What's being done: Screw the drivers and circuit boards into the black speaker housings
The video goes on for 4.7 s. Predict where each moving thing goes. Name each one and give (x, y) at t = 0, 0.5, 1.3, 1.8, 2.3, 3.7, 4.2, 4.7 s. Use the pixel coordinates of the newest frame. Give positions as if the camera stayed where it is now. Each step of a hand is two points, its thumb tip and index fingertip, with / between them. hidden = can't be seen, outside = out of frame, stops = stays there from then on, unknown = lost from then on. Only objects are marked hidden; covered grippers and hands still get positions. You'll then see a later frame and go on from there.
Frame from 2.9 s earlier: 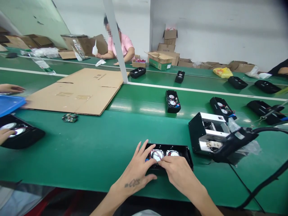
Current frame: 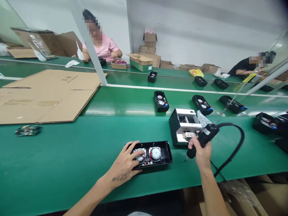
black corded electric screwdriver: (203, 139) (217, 128) (181, 141) (219, 127) (225, 131) hidden hidden (179, 151)
left hand: (142, 169)/(138, 166) (146, 167)/(143, 164) (147, 169)/(143, 165) (146, 167)/(143, 164) (146, 168)/(142, 164) (147, 167)/(149, 159) (147, 166)/(149, 160) (145, 168)/(144, 164)
right hand: (193, 136)/(196, 135) (198, 124)/(205, 126) (166, 146)/(168, 138) (201, 120)/(207, 122) (203, 124)/(209, 123) unknown

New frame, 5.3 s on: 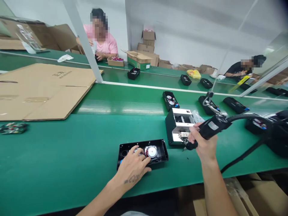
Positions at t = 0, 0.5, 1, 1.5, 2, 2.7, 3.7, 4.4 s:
black corded electric screwdriver: (208, 130) (193, 146) (210, 154) (212, 168) (214, 175) (193, 151) (209, 158) (207, 135)
left hand: (151, 166)/(148, 162) (151, 165)/(146, 165) (155, 167)/(153, 158) (156, 172)/(154, 175) (157, 177)/(153, 178) (150, 166)/(146, 164) (150, 161)/(146, 162) (136, 149)/(137, 143)
right hand: (191, 128)/(196, 128) (171, 145)/(173, 143) (188, 150)/(189, 147) (201, 164)/(200, 159) (193, 171)/(193, 166) (172, 148)/(174, 146) (186, 150)/(188, 147) (191, 148)/(188, 147)

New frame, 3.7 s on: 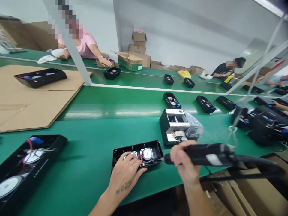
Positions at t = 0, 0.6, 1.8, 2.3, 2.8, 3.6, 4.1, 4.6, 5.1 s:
black speaker housing: (137, 157) (139, 159) (132, 100) stops
black speaker housing: (28, 168) (28, 168) (28, 168) (28, 168) (103, 158) (137, 153) (137, 154) (137, 153) (138, 159)
black corded electric screwdriver: (200, 155) (199, 133) stops
small green circuit board: hidden hidden hidden hidden hidden (131, 138) (129, 139) (133, 156) (131, 168)
left hand: (145, 164)/(141, 166) (131, 153)/(131, 147) (112, 112)/(108, 106) unknown
right hand: (179, 149)/(181, 146) (185, 147)/(182, 145) unknown

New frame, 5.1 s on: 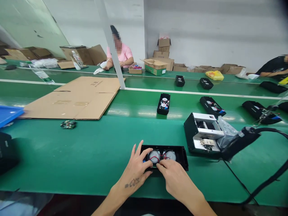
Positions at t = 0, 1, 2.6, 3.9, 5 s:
black corded electric screwdriver: (238, 143) (238, 143) (240, 141) (227, 151) (253, 142)
small green circuit board: (156, 165) hidden (165, 164) stops
left hand: (147, 169)/(150, 167) (150, 168)/(155, 164) (153, 168)/(153, 165) (158, 170)/(155, 165) (157, 169)/(157, 164)
right hand: (168, 172)/(157, 169) (166, 170)/(154, 168) (229, 141)/(239, 139) (207, 147)/(210, 141) unknown

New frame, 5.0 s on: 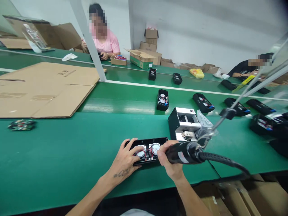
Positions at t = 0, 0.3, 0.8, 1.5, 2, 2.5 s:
black corded electric screwdriver: (221, 132) (227, 130) (190, 143) (175, 141) (224, 117) (216, 126)

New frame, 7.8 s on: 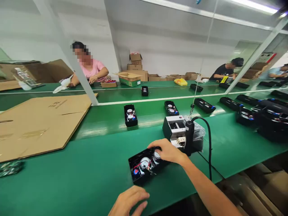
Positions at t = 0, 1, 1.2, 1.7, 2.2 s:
black speaker housing: (147, 164) (150, 163) (151, 161) stops
left hand: (142, 200)/(147, 194) (135, 169)/(143, 165) (139, 176)/(144, 171) (145, 183)/(149, 173) (148, 178)/(149, 169)
right hand: (158, 153)/(147, 151) (152, 169)/(147, 169) (155, 164)/(146, 166) (161, 168)/(152, 176) (158, 171)/(148, 173)

